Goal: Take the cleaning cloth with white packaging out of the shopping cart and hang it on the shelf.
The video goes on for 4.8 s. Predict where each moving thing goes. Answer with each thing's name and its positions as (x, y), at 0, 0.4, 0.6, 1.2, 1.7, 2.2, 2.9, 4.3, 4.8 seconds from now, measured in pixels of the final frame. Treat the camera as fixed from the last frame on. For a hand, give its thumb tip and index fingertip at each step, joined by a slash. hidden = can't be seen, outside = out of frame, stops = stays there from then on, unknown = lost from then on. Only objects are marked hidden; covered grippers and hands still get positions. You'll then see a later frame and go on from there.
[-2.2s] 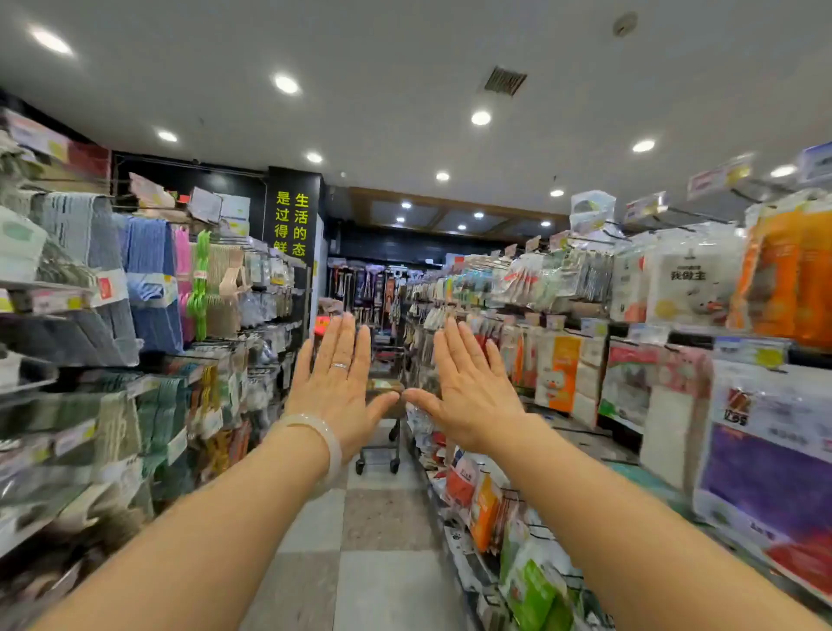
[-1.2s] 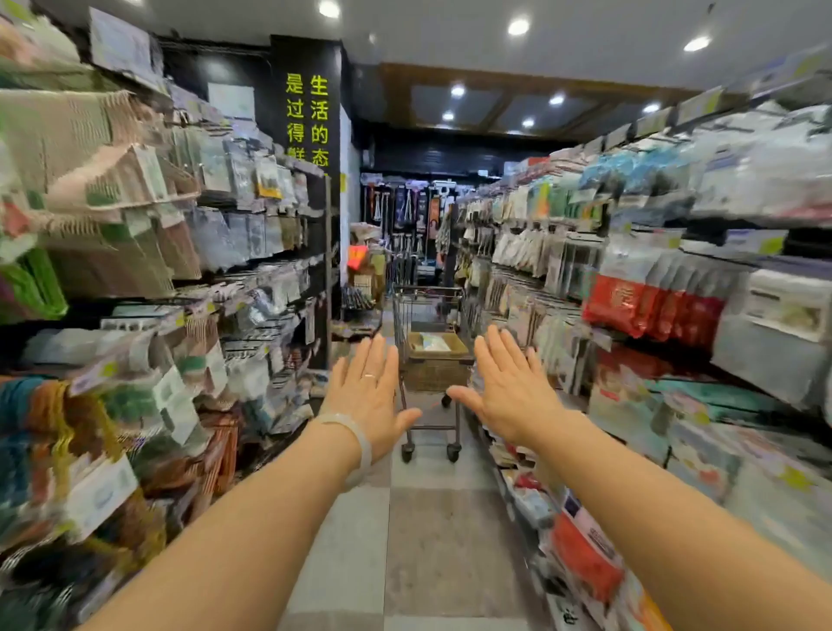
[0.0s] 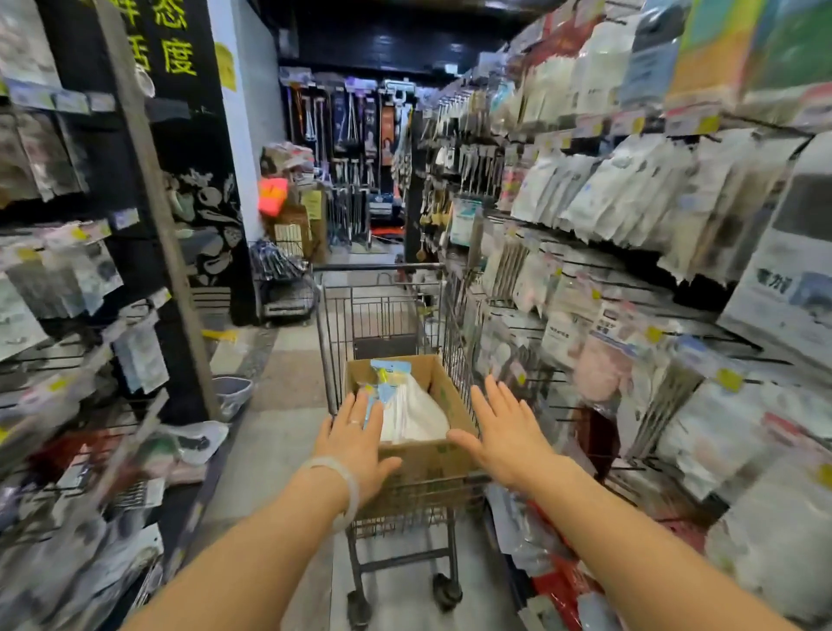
white cleaning cloth pack with green label: (416, 411) (416, 411) (416, 411) (420, 415) (420, 431) (416, 433) (405, 398) outside hidden
left hand: (400, 448)/(378, 391) (405, 390)/(396, 365) (403, 395)/(394, 385) (415, 396)/(402, 406) (399, 417)/(392, 416) (401, 418)/(390, 416) (394, 380)/(387, 389) outside unknown
right hand: (448, 423)/(473, 378) (431, 380)/(450, 366) (423, 388)/(438, 377) (421, 412)/(423, 414) (420, 420)/(435, 426) (417, 421)/(437, 427) (415, 383)/(423, 390) outside unknown

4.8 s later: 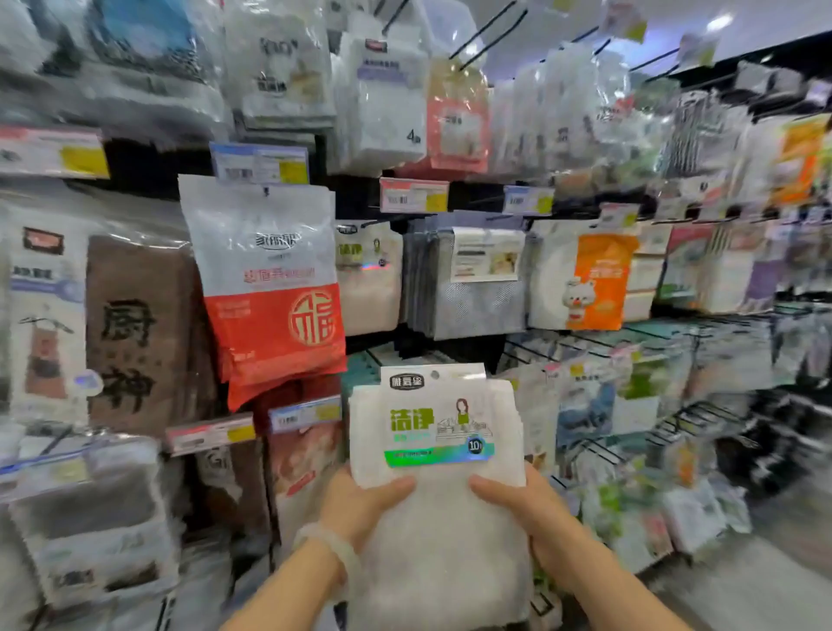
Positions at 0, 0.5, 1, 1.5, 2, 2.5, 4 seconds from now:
white cleaning cloth pack with green label: (439, 497) (430, 372) (413, 356) (423, 351) (425, 357) (420, 321) (414, 312)
white cleaning cloth pack with green label: hidden hidden hidden (367, 411) (365, 415) (366, 393) (353, 387)
left hand: (411, 491)/(403, 464) (414, 367)/(394, 351) (382, 323)/(375, 326) (393, 327)/(380, 328) (396, 329)/(373, 332) (360, 323)/(346, 336) (342, 328)/(336, 337)
right hand: (464, 498)/(467, 461) (452, 341)/(481, 323) (432, 314)/(443, 308) (435, 303)/(445, 298) (439, 300)/(432, 292) (446, 266)/(440, 259) (437, 255)/(433, 248)

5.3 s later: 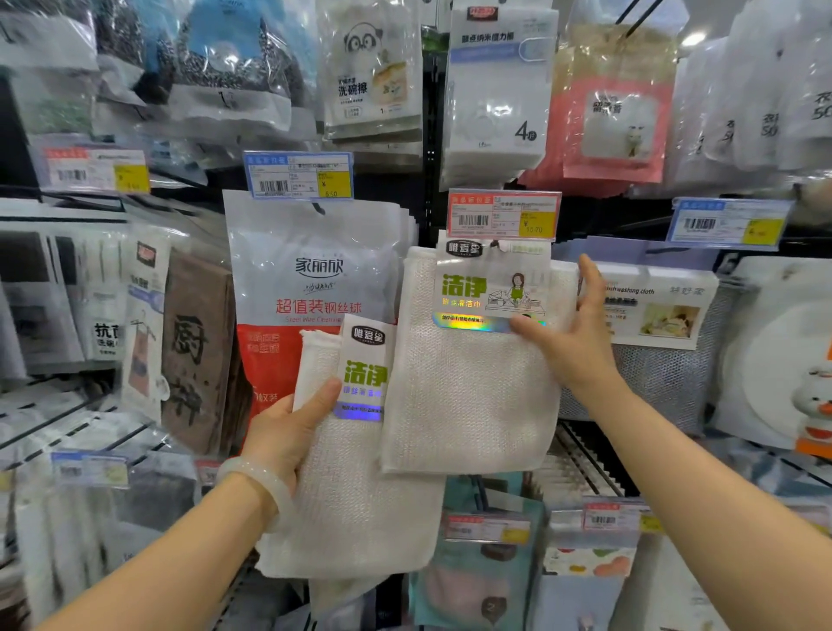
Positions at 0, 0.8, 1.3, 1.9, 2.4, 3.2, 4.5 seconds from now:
white cleaning cloth pack with green label: (478, 356) (491, 348) (482, 332) (481, 282) hidden hidden hidden
white cleaning cloth pack with green label: (361, 455) (329, 460) (318, 471) (460, 439) (492, 364) (488, 355) (478, 335)
left hand: (340, 383)/(339, 388) (301, 398)/(307, 400) (278, 402)/(292, 404) (418, 371)/(422, 377) (449, 319)/(448, 317) (444, 303)/(444, 303) (468, 450)/(436, 380)
right hand: (511, 319)/(573, 258) (506, 304)/(533, 256) (439, 334)/(450, 287) (501, 350)/(505, 307) (535, 276)/(545, 237) (529, 258)/(539, 220) (477, 413)/(478, 358)

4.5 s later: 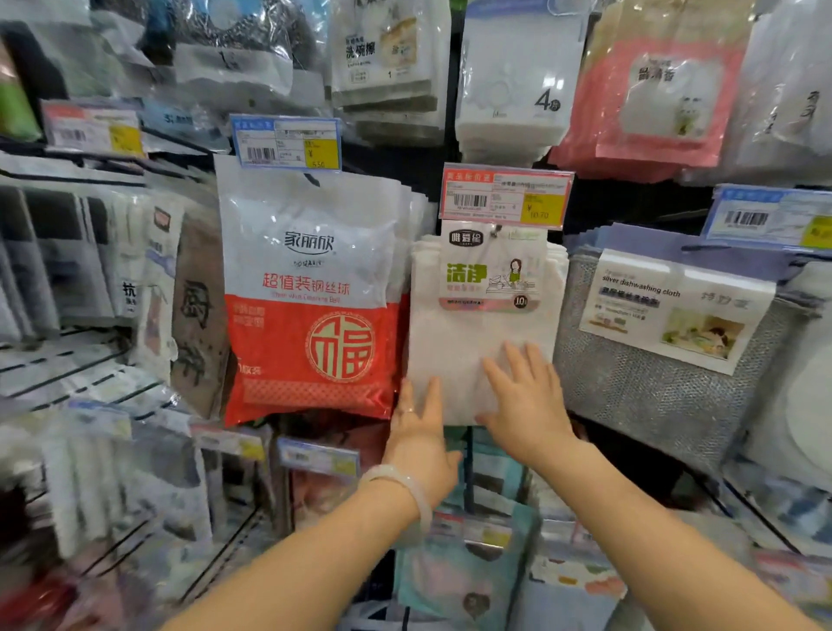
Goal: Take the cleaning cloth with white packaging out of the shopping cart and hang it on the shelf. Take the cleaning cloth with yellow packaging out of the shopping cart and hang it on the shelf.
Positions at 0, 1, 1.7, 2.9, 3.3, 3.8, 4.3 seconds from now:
left hand: (457, 445)/(432, 369) outside outside outside outside outside outside
right hand: (473, 408)/(482, 350) outside outside outside outside outside outside

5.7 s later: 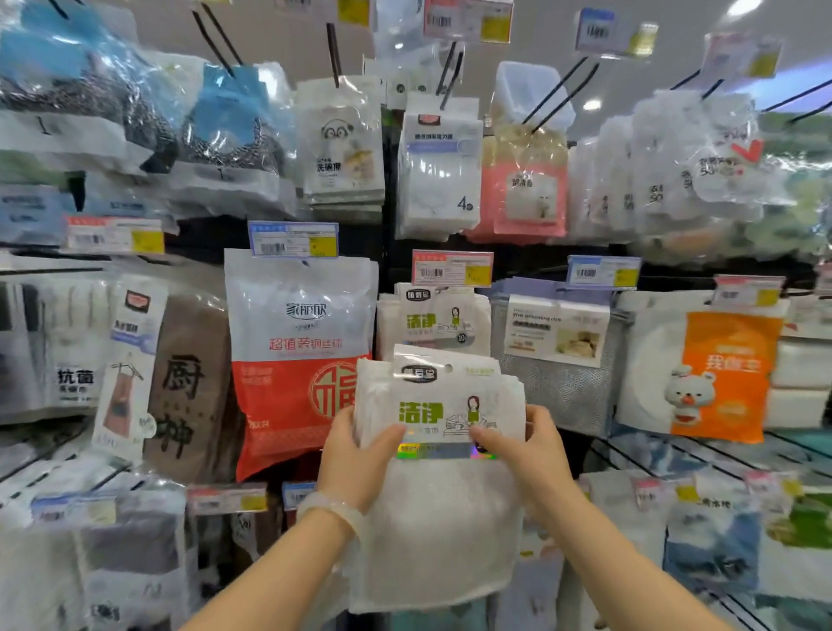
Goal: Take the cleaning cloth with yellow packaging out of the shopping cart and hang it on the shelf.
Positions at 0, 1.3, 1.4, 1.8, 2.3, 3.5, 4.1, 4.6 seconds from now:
white cleaning cloth pack with green label: (445, 354) (460, 338) (456, 335) (455, 324) (468, 312) (453, 325) (440, 296) hidden
white cleaning cloth pack with green label: (438, 484) (432, 436) (426, 446) (426, 420) (424, 408) (409, 422) (437, 401) (458, 365)
left hand: (403, 428)/(382, 408) (388, 376)/(402, 356) (388, 364)/(402, 354) (385, 361)/(389, 344) (393, 342)/(397, 327) (382, 354)/(396, 353) (393, 346)/(403, 342) (410, 332)/(392, 274)
right hand: (469, 430)/(501, 409) (494, 322)/(477, 326) (488, 317)/(473, 325) (476, 321)/(470, 314) (484, 305)/(478, 301) (469, 305)/(462, 285) (479, 335)/(486, 307) (483, 314)/(497, 277)

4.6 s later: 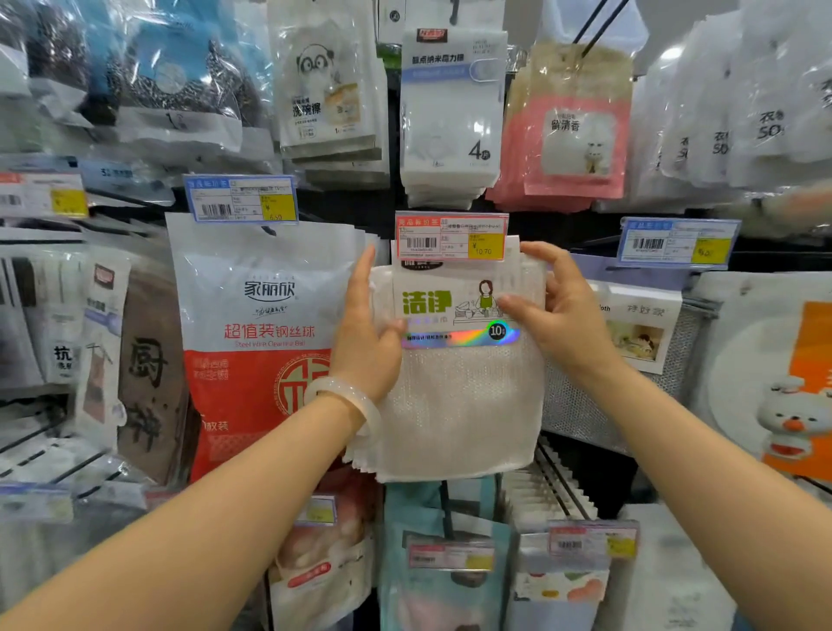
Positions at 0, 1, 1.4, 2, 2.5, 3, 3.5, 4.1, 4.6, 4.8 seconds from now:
left hand: (398, 321)/(374, 245) (441, 384)/(389, 343) (442, 378)/(398, 286) (418, 435)/(411, 348) (303, 483)/(295, 391) outside unknown
right hand: (496, 298)/(515, 249) (480, 370)/(512, 334) (454, 353)/(502, 273) (454, 416)/(493, 326) (337, 518)/(321, 424) outside unknown

